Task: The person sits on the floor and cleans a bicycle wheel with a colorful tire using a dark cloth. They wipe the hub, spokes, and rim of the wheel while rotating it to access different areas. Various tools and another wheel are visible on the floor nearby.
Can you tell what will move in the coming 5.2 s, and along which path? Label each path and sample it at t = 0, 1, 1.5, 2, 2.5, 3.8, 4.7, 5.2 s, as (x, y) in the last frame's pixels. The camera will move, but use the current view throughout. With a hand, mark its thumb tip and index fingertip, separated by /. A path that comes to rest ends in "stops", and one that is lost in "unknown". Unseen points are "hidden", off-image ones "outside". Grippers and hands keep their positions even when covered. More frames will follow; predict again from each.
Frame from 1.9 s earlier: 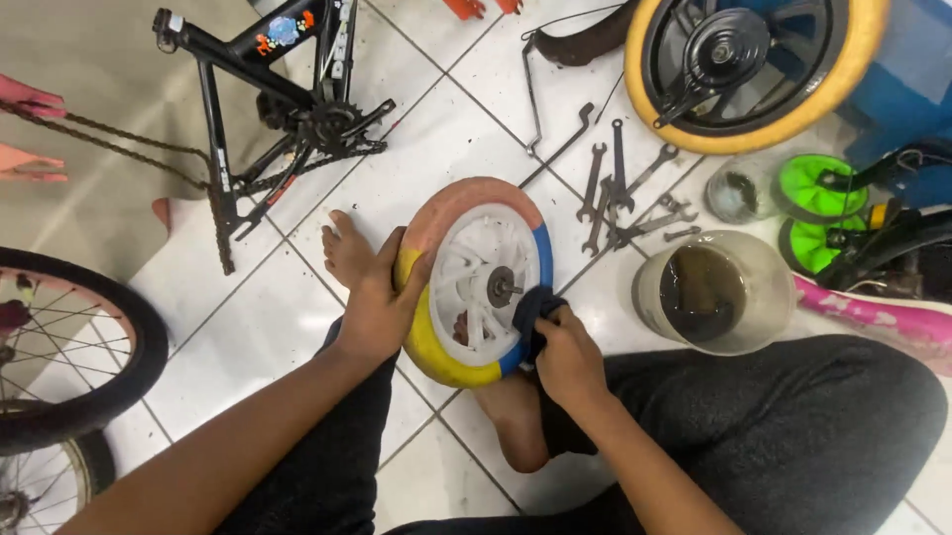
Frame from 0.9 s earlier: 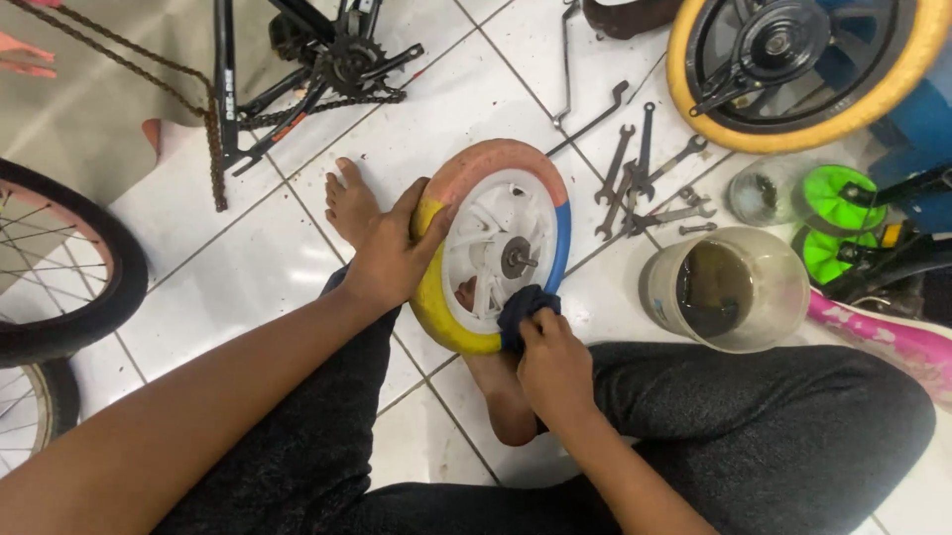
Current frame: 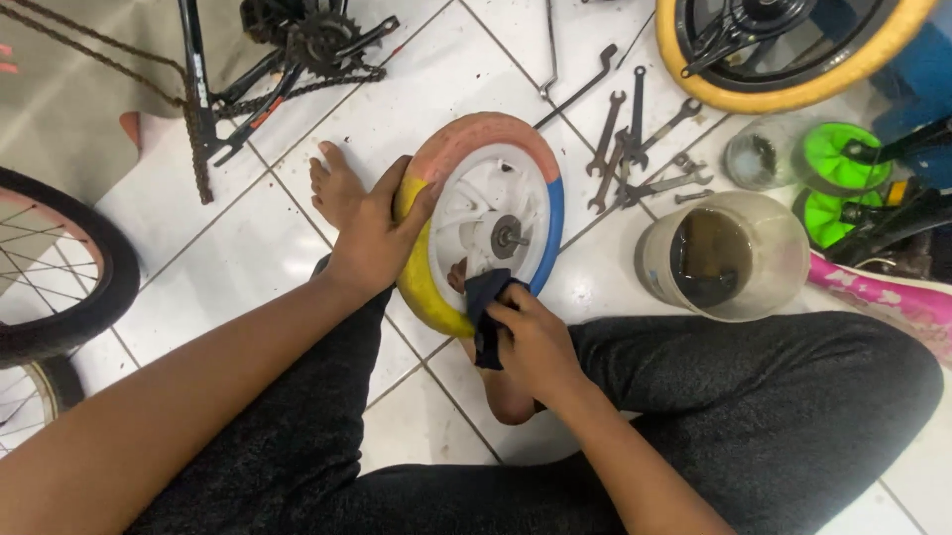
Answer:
small white wheel with yellow, pink and blue tire: (479, 226) (479, 230) (479, 227) (480, 221) (481, 227) (497, 233) (474, 223) (486, 222)
dark navy cloth: (488, 305) (453, 274) (474, 260) (449, 241) (478, 242) (517, 251) (489, 205) (478, 219)
left hand: (428, 183)/(401, 164) (421, 181)/(400, 172) (423, 183)/(399, 169) (427, 190)/(399, 171) (432, 201)/(403, 174) (461, 215)/(436, 173) (458, 197)/(438, 149) (449, 200)/(420, 142)
right hand: (502, 318)/(481, 313) (463, 285)/(446, 274) (475, 291)/(473, 265) (429, 271)/(434, 269) (504, 231)/(486, 224) (546, 211)/(527, 205) (484, 235)/(484, 189) (468, 280)/(454, 250)

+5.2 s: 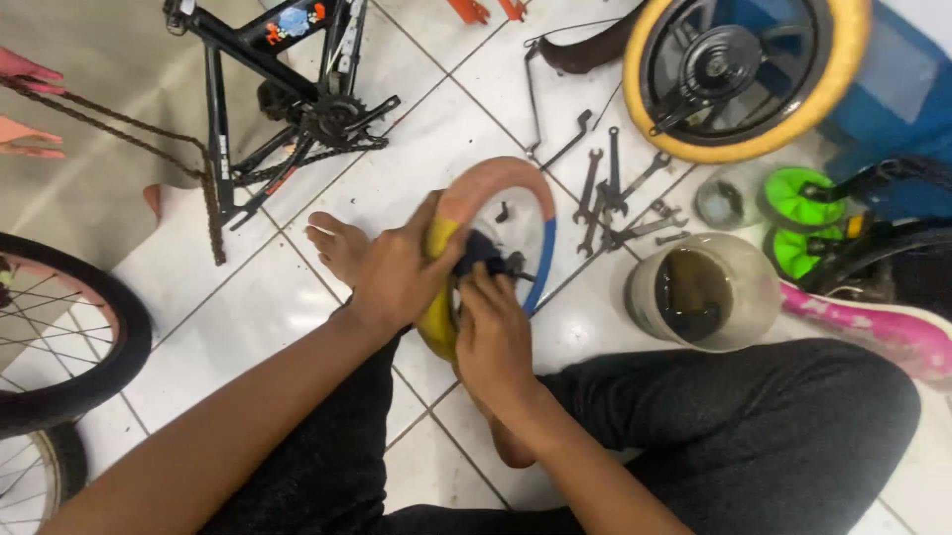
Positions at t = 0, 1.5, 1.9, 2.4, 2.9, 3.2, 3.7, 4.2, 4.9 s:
small white wheel with yellow, pink and blue tire: (488, 262) (506, 258) (483, 261) (471, 262) (467, 277) (463, 278) (461, 285) (453, 301) (447, 321)
dark navy cloth: (480, 259) (544, 318) (532, 319) (534, 316) (539, 306) (518, 337) (525, 331) (527, 334) (519, 304)
left hand: (456, 241)/(429, 191) (485, 230)/(460, 184) (471, 228)/(458, 184) (450, 229)/(432, 178) (446, 223)/(417, 198) (447, 223)/(415, 199) (441, 228)/(407, 207) (433, 232)/(404, 216) (433, 249)/(405, 242)
right hand: (471, 314)/(459, 287) (550, 325)/(535, 318) (546, 328)/(536, 319) (545, 323)/(540, 306) (543, 316)/(541, 302) (521, 347)/(521, 330) (529, 338)/(532, 319) (534, 342)/(533, 320) (521, 314)/(522, 297)

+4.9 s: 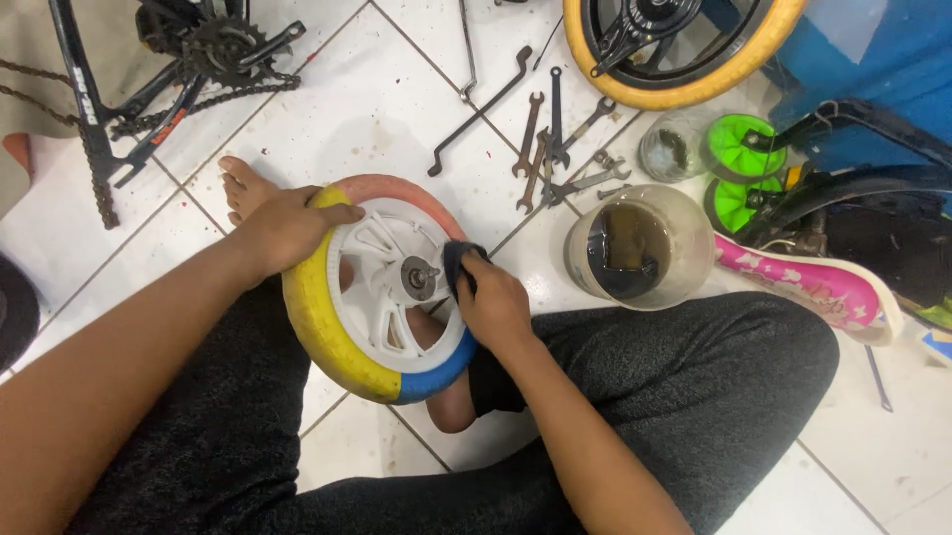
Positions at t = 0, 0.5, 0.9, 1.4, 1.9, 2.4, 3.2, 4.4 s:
small white wheel with yellow, pink and blue tire: (382, 288) (382, 293) (386, 294) (389, 292) (395, 294) (392, 288) (382, 296) (418, 246)
dark navy cloth: (460, 265) (463, 276) (461, 262) (464, 266) (430, 220) (361, 292) (356, 263) (393, 278)
left hand: (356, 209)/(329, 203) (355, 213)/(329, 205) (362, 215)/(340, 204) (366, 210)/(343, 200) (354, 174)/(352, 200) (341, 173)/(350, 197) (361, 176)/(351, 207) (392, 190)/(384, 174)
right hand: (461, 275)/(463, 256) (462, 285)/(468, 267) (461, 266)/(461, 259) (463, 278)/(470, 260) (428, 212)/(430, 201) (350, 329)/(325, 314) (369, 228)/(365, 206) (359, 325)/(387, 248)

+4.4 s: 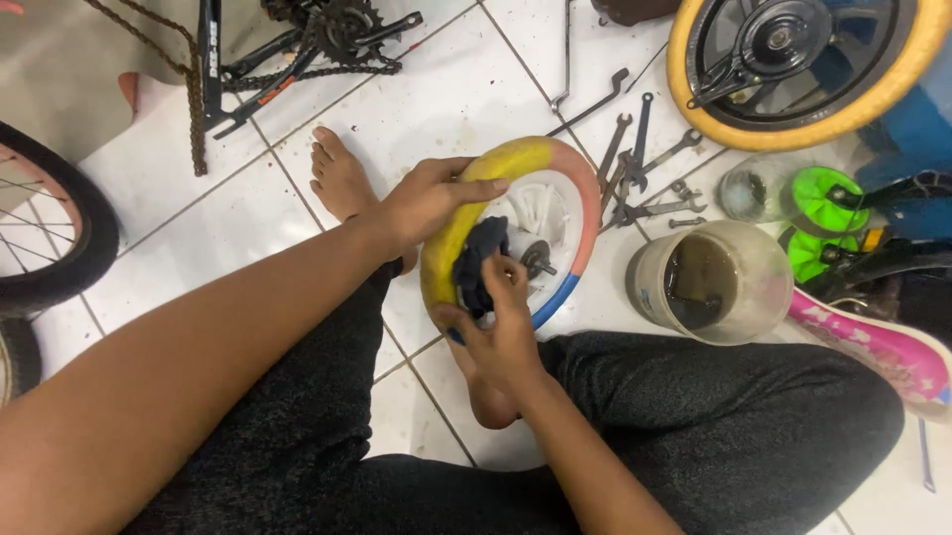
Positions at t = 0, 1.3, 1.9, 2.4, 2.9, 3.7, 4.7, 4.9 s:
small white wheel with yellow, pink and blue tire: (510, 241) (490, 251) (495, 242) (495, 237) (488, 241) (482, 246) stops
dark navy cloth: (480, 267) (472, 247) (500, 343) (505, 331) (559, 285) (544, 328) (553, 323) (551, 323)
left hand: (504, 183)/(484, 168) (455, 143)/(449, 166) (461, 142)/(446, 165) (484, 182)/(454, 175) (471, 181)/(442, 180) (475, 182)/(446, 180) stops
right hand: (441, 307)/(480, 238) (490, 263)/(487, 220) (500, 365)/(475, 349) (504, 355)/(484, 337) (568, 293)/(560, 259) (557, 340)/(534, 309) (535, 347)/(518, 309) (569, 320)/(557, 291)

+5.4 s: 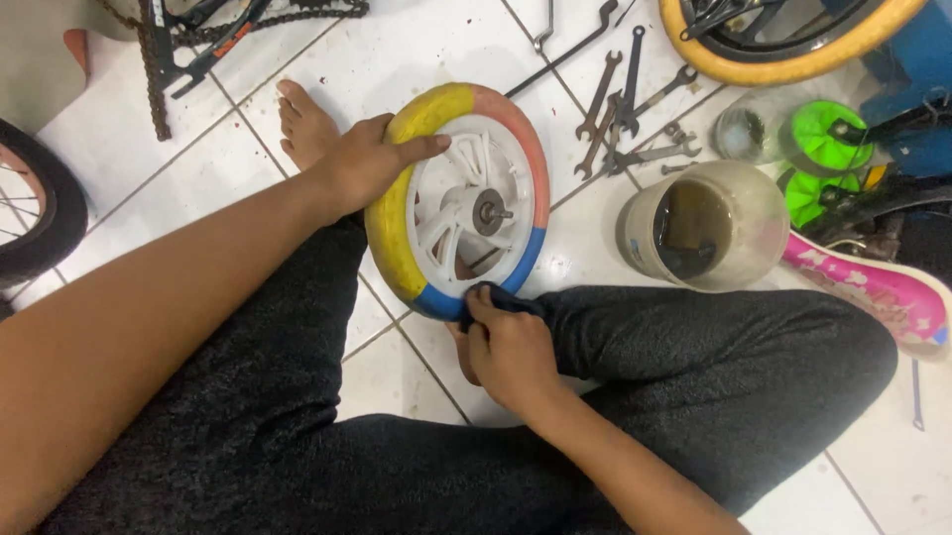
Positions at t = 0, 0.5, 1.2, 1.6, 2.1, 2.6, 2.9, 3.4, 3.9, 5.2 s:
dark navy cloth: (497, 305) (402, 293) (477, 304) (458, 306) (457, 298) (454, 295) (460, 306) (538, 273) (533, 255) (448, 292)
left hand: (444, 137)/(416, 143) (448, 134)/(421, 157) (459, 132)/(427, 154) (456, 140)/(429, 155) (446, 140)/(423, 153) (435, 130)/(411, 149) (435, 134)/(408, 155) (444, 135)/(412, 156) (439, 131)/(411, 155) (422, 113)/(414, 152)
right hand: (478, 325)/(465, 297) (417, 271)/(393, 220) (496, 275)/(482, 252) (475, 284)/(470, 253) (461, 316)/(439, 253) (451, 302)/(448, 227) (458, 296)/(465, 237) (547, 245)/(558, 221) (529, 270)/(535, 242) (441, 303)/(429, 291)

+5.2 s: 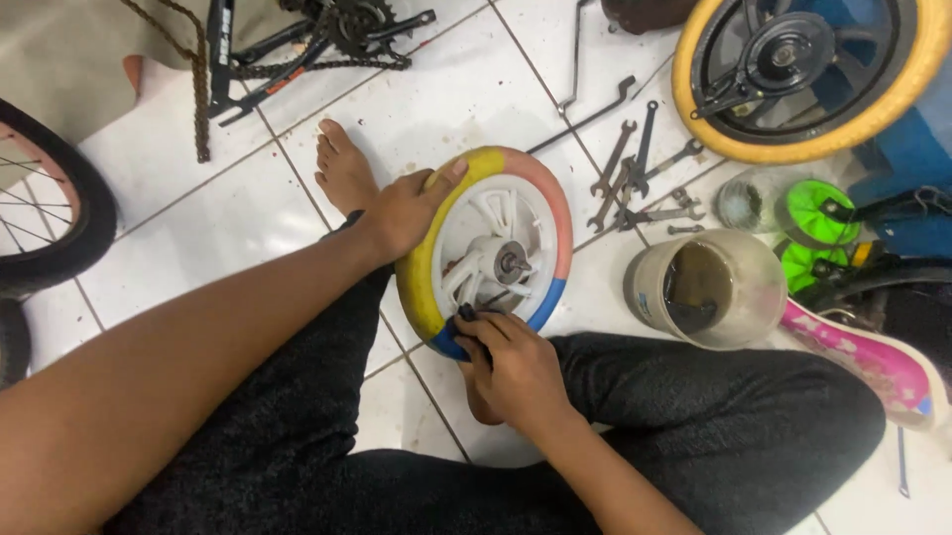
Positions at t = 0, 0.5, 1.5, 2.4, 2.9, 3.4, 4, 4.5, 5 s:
dark navy cloth: (474, 330) (525, 323) (568, 302) (555, 318) (561, 309) (558, 317) (543, 296) (541, 300) (570, 303)
left hand: (463, 163)/(446, 193) (484, 175)/(452, 203) (501, 188)/(460, 197) (494, 184)/(455, 196) (482, 180)/(445, 192) (492, 182)/(449, 192) (494, 180)/(452, 192) (482, 182)/(444, 193) (502, 185)/(463, 195)
right hand: (467, 339)/(456, 328) (514, 329)/(514, 315) (557, 303)/(560, 293) (545, 326)/(546, 313) (551, 310)/(548, 300) (544, 320)/(540, 309) (532, 290)/(542, 279) (533, 290)/(536, 285) (580, 278)/(591, 271)

